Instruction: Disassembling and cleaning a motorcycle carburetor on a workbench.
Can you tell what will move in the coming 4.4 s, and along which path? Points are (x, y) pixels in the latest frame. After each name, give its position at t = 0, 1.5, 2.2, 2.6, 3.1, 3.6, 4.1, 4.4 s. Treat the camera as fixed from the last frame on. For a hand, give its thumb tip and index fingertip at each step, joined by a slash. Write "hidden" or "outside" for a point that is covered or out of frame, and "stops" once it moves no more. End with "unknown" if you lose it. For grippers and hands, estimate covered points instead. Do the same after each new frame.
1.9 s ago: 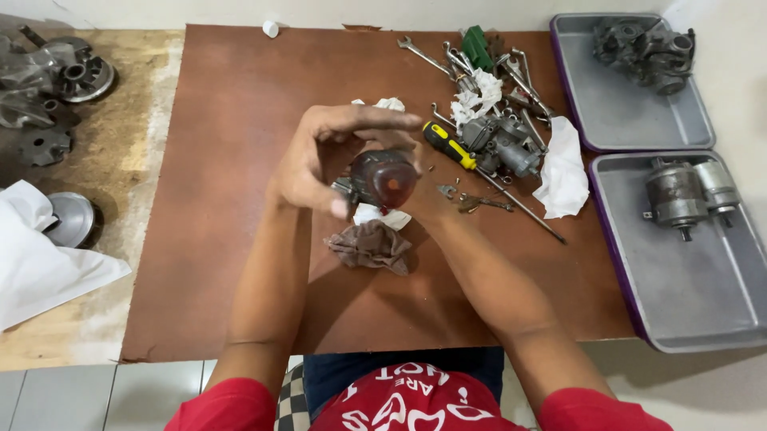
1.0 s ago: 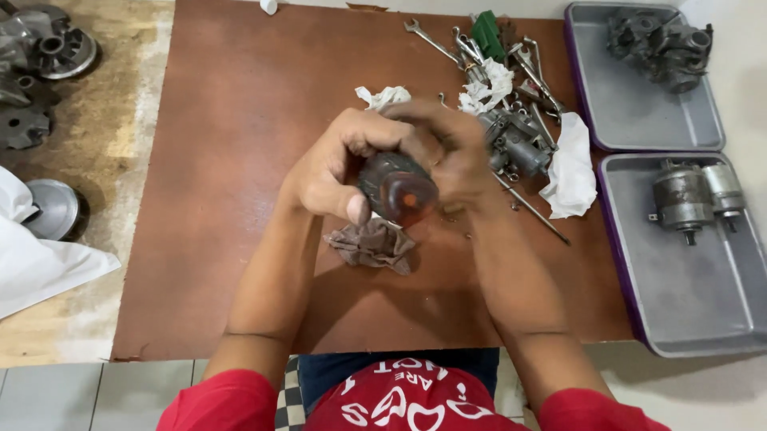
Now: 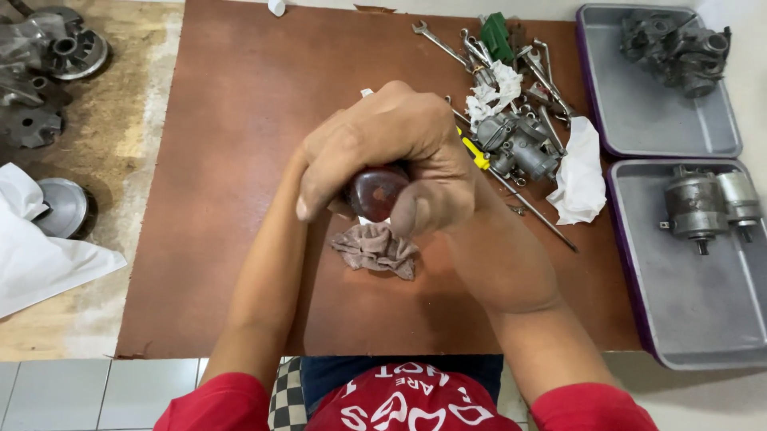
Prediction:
red and black handled screwdriver: (378, 190) (490, 217) (463, 206) (451, 181) (412, 182) (401, 214) (374, 205) (387, 248)
left hand: (257, 178)/(301, 217) (391, 149)/(396, 145) stops
right hand: (380, 220)/(322, 212) (500, 244)/(483, 223) (496, 219)/(460, 208) (524, 143)/(452, 176) (439, 205)/(400, 154) (353, 258)/(403, 182) (366, 274)/(370, 244) (374, 296)/(360, 253)

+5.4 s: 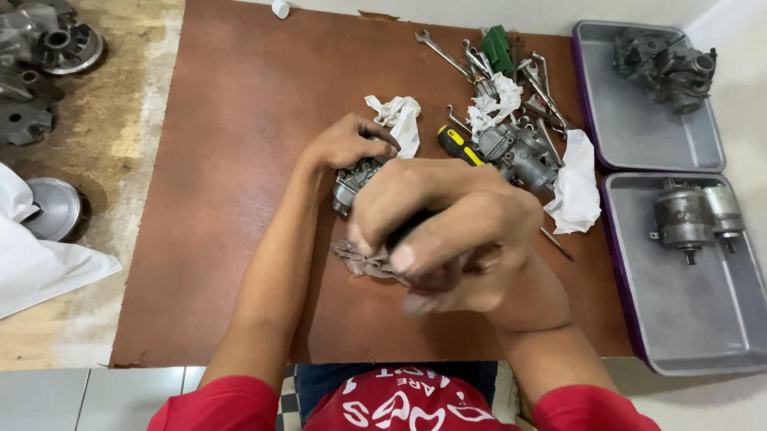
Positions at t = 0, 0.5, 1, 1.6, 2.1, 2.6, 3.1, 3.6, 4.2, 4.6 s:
red and black handled screwdriver: (419, 245) (423, 253) (430, 262) (423, 250) (423, 250) (411, 254) (413, 248) (403, 263) (408, 258) (396, 268)
right hand: (401, 312)/(406, 262) (403, 328)/(382, 243) (390, 332)/(409, 249) (424, 306)/(385, 252) (409, 335)/(396, 235) (399, 320)/(374, 257) (410, 337)/(366, 241) (392, 330)/(366, 262) (426, 307)/(348, 269) (419, 338)/(355, 272)

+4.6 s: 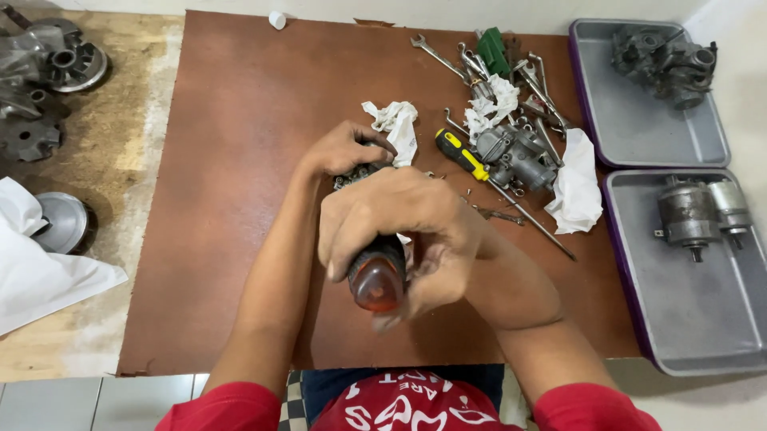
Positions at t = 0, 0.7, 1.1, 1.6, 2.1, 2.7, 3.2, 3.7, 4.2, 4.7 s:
red and black handled screwdriver: (376, 271) (412, 246) (372, 290) (382, 278) (388, 298) (463, 75) (391, 114) (410, 133) (408, 136) (429, 143)
large grey carburetor: (518, 156) (518, 156) (518, 156) (518, 156) (518, 156) (518, 156) (518, 156) (518, 156) (518, 156) (498, 146)
right hand: (398, 338)/(337, 275) (419, 297)/(372, 241) (345, 361)/(332, 280) (344, 317)/(347, 273) (350, 334)/(357, 288) (436, 103)/(442, 59) (363, 129)/(376, 100) (415, 161)/(403, 142) (430, 174)/(401, 147) (513, 180)/(522, 122)

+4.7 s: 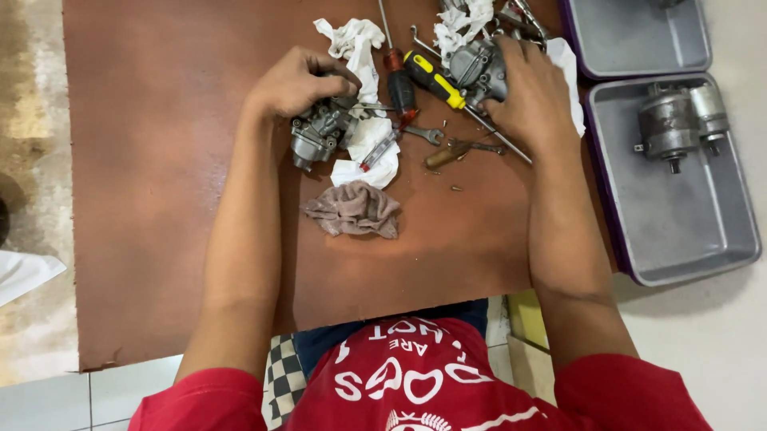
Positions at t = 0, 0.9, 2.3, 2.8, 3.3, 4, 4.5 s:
large grey carburetor: (482, 72) (493, 70) (446, 62) (459, 58) (447, 67) (429, 68) (411, 61)
small grey carburetor: (321, 129) (323, 128) (303, 87) stops
left hand: (348, 91)/(354, 82) (350, 90)/(356, 80) (357, 15)/outside (385, 4)/outside (433, 35)/(427, 10) (400, 16)/(387, 24) (387, 10)/(373, 26)
right hand: (493, 111)/(504, 38) (484, 105)/(511, 45) (414, 90)/(465, 40) (408, 94)/(467, 43) (400, 101)/(450, 58) (434, 97)/(453, 34) (449, 157)/(455, 155)

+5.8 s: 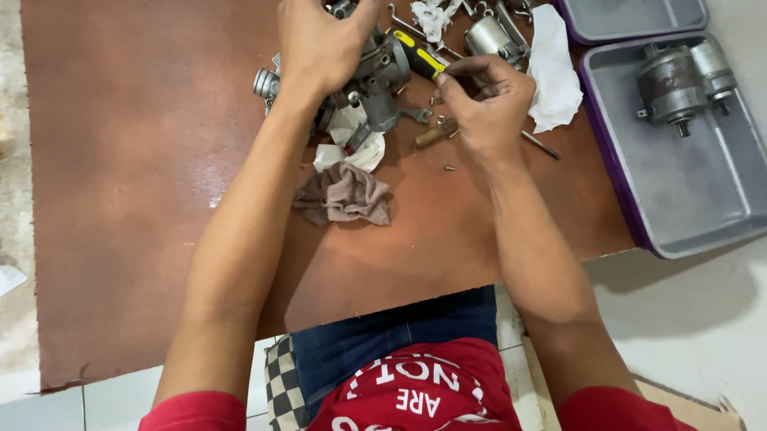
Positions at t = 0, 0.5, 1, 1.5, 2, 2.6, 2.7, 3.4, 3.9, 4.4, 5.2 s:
large grey carburetor: (366, 69) (362, 75) (359, 78) (362, 81) (360, 78) (361, 84) (360, 82) (357, 86) (366, 83) stops
crumpled brown rag: (343, 195) (343, 195) (343, 195) (343, 195) (343, 195) (334, 206) (339, 210) (341, 216) (333, 224) (347, 216) (353, 215)
tiny metal spring: (440, 74) (427, 82) (399, 79) (397, 81) hidden hidden hidden hidden hidden hidden hidden
left hand: outside/(359, 7) (370, 7)/(355, 5) (378, 24)/(375, 19) (383, 28)/(374, 23) (383, 24)/(375, 19) (387, 12)/(352, 31) (384, 10)/(354, 32) (377, 23)/(347, 50) (359, 55)/(332, 79) (390, 14)/(359, 45) (397, 15)/(365, 35)
right hand: (441, 80)/(448, 70) (427, 90)/(432, 80) (400, 85)/(405, 77) (399, 84)/(403, 83) (394, 92)/(395, 85) (380, 230)/(357, 218) (386, 239)/(361, 236) (384, 205)/(377, 189) (371, 196)/(339, 183) (367, 194)/(366, 188) (393, 196)/(382, 177)

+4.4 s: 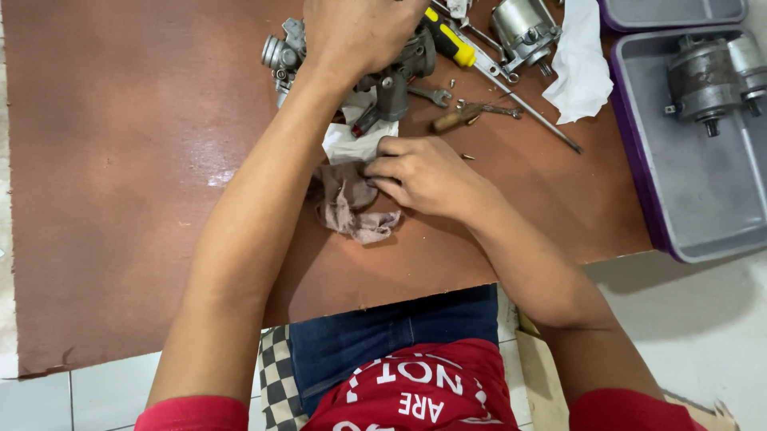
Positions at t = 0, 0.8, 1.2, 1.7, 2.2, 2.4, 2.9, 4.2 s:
large grey carburetor: (386, 65) (385, 68) (387, 69) (388, 74) (388, 79) (388, 81) (388, 83) (391, 89)
left hand: outside/(377, 21) outside/(385, 10) outside/(393, 3) (423, 3)/(402, 2) (426, 27)/(409, 20) stops
right hand: (374, 183)/(374, 177) (400, 186)/(391, 166) (423, 178)/(408, 165) (437, 89)/(457, 82) (437, 82)/(448, 73) (431, 78)/(446, 72) (431, 85)/(444, 71) (497, 140)/(493, 127)

